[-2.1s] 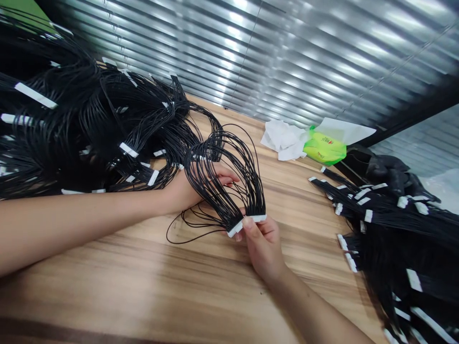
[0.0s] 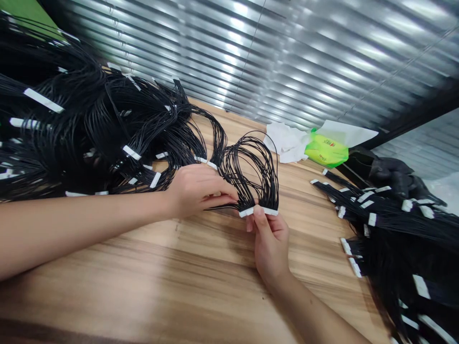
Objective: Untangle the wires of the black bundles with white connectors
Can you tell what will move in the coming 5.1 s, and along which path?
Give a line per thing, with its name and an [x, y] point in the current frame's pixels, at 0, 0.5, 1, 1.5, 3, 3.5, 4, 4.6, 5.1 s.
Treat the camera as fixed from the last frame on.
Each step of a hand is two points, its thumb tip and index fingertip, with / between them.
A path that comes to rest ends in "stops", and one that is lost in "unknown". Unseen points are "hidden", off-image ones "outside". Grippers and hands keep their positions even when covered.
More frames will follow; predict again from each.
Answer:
black wire bundle with white connectors: [249, 176] [249, 175] [249, 174] [263, 172] [235, 191] [222, 195] [221, 193] [217, 197] [210, 199]
left hand: [235, 196]/[235, 198] [234, 199]/[232, 197] [233, 198]/[234, 197] [229, 177]/[221, 183] [223, 163]/[238, 165] [226, 176]/[233, 173] [233, 181]/[238, 185] [236, 187]/[237, 191] [239, 199]/[244, 202]
right hand: [257, 207]/[252, 213] [255, 206]/[250, 210] [256, 206]/[249, 212] [271, 204]/[261, 208] [258, 227]/[246, 229] [251, 224]/[239, 226] [246, 223]/[235, 223] [244, 224]/[233, 225] [238, 228]/[232, 241]

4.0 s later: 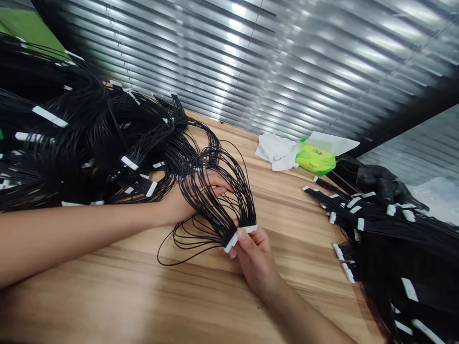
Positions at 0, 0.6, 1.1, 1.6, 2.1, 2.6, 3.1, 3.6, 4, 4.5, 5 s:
black wire bundle with white connectors: [215, 201] [212, 204] [205, 207] [210, 204] [213, 202] [251, 184] [244, 184] [245, 185] [250, 182] [254, 180] [248, 182]
left hand: [227, 189]/[232, 193] [230, 195]/[231, 198] [232, 206]/[238, 209] [230, 205]/[233, 208] [232, 204]/[233, 208] [227, 200]/[231, 199] [228, 203]/[231, 201] [228, 206]/[233, 205] [229, 207]/[229, 203] [232, 216]/[220, 204] [215, 176]/[210, 196]
right hand: [239, 230]/[229, 230] [237, 230]/[227, 232] [231, 235]/[226, 248] [226, 233]/[221, 241] [228, 232]/[222, 236] [253, 213]/[248, 214] [249, 213]/[246, 223] [249, 216]/[243, 214] [250, 219]/[245, 219] [256, 214]/[252, 219] [261, 220]/[256, 232]

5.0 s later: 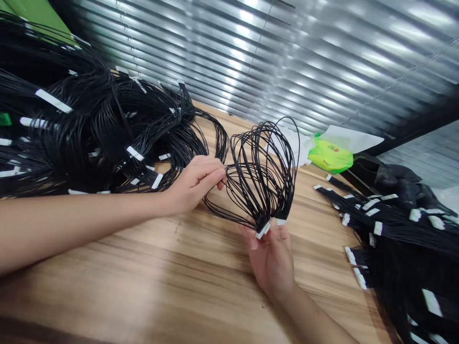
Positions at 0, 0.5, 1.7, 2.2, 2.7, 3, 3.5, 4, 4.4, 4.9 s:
black wire bundle with white connectors: [258, 178] [272, 175] [246, 190] [210, 221] [238, 205] [219, 204] [212, 209] [205, 213] [207, 212] [204, 214]
left hand: [223, 170]/[216, 190] [228, 179]/[224, 193] [232, 186]/[234, 185] [232, 179]/[237, 182] [234, 203]/[234, 205] [237, 186]/[239, 188] [236, 196]/[244, 206] [230, 203]/[237, 206] [237, 206]/[240, 211] [236, 212]/[240, 220]
right hand: [272, 219]/[265, 231] [280, 208]/[272, 215] [265, 235]/[248, 231] [249, 254]/[227, 252] [272, 233]/[254, 230] [250, 231]/[235, 230] [241, 235]/[227, 233] [236, 235]/[223, 236] [232, 234]/[222, 236] [231, 237]/[222, 241]

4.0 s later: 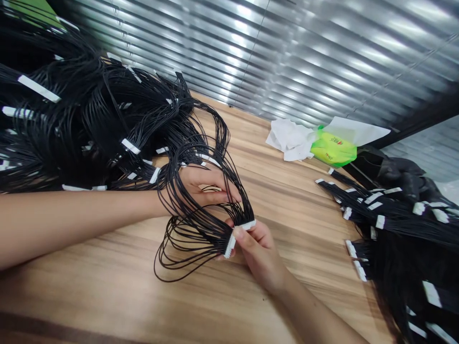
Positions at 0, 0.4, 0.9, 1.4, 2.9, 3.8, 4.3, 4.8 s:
black wire bundle with white connectors: [204, 208] [206, 207] [203, 209] [206, 210] [261, 173] [253, 175] stops
left hand: [230, 197]/[238, 201] [238, 201]/[240, 205] [236, 207]/[240, 214] [235, 204]/[240, 208] [234, 179]/[229, 184] [231, 195]/[244, 201] [235, 190]/[242, 197] [241, 197]/[238, 194]
right hand: [237, 230]/[223, 231] [232, 229]/[222, 230] [231, 232]/[222, 236] [234, 229]/[224, 232] [267, 203]/[260, 202] [262, 208]/[254, 207] [258, 208]/[250, 208] [257, 208]/[250, 208]

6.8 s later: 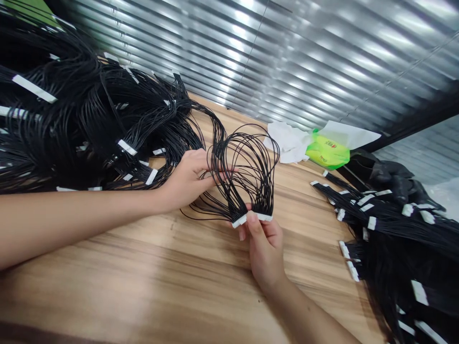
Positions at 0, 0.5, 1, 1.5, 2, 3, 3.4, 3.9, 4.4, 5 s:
black wire bundle with white connectors: [240, 178] [227, 184] [212, 195] [227, 187] [254, 175] [251, 179] [252, 177] [254, 176] [252, 177] [234, 181]
left hand: [229, 174]/[232, 171] [230, 181]/[244, 178] [234, 190]/[235, 193] [233, 183]/[236, 186] [229, 182]/[229, 182] [234, 197]/[234, 198] [236, 230]/[213, 211] [224, 221]/[205, 219] [227, 179]/[233, 179] [227, 185]/[233, 183]
right hand: [249, 214]/[240, 211] [243, 214]/[233, 213] [236, 222]/[225, 224] [245, 215]/[234, 214] [261, 210]/[254, 208] [257, 211]/[249, 210] [261, 205]/[253, 208] [264, 204]/[255, 206] [260, 209]/[250, 207] [247, 212]/[238, 212]

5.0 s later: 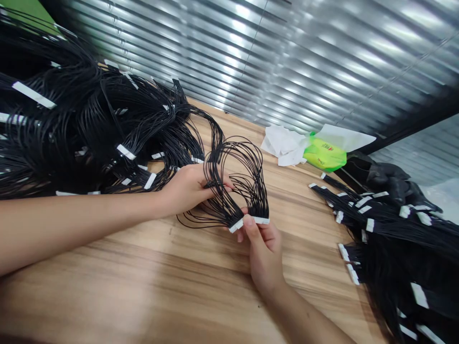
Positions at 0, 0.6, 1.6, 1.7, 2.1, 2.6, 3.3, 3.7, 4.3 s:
black wire bundle with white connectors: [233, 184] [216, 191] [209, 203] [207, 202] [205, 204] [207, 204] [205, 205] [204, 204] [252, 177]
left hand: [226, 188]/[231, 186] [231, 194]/[235, 196] [233, 195]/[237, 195] [233, 195]/[238, 196] [234, 195]/[243, 207] [233, 196]/[246, 204] [234, 197]/[237, 199] [237, 199]/[237, 200] [230, 197]/[232, 196]
right hand: [246, 216]/[237, 216] [236, 219]/[226, 221] [234, 221]/[225, 225] [233, 220]/[225, 226] [233, 219]/[225, 229] [234, 218]/[226, 224] [233, 220]/[223, 224] [232, 221]/[224, 223] [260, 203]/[255, 204]

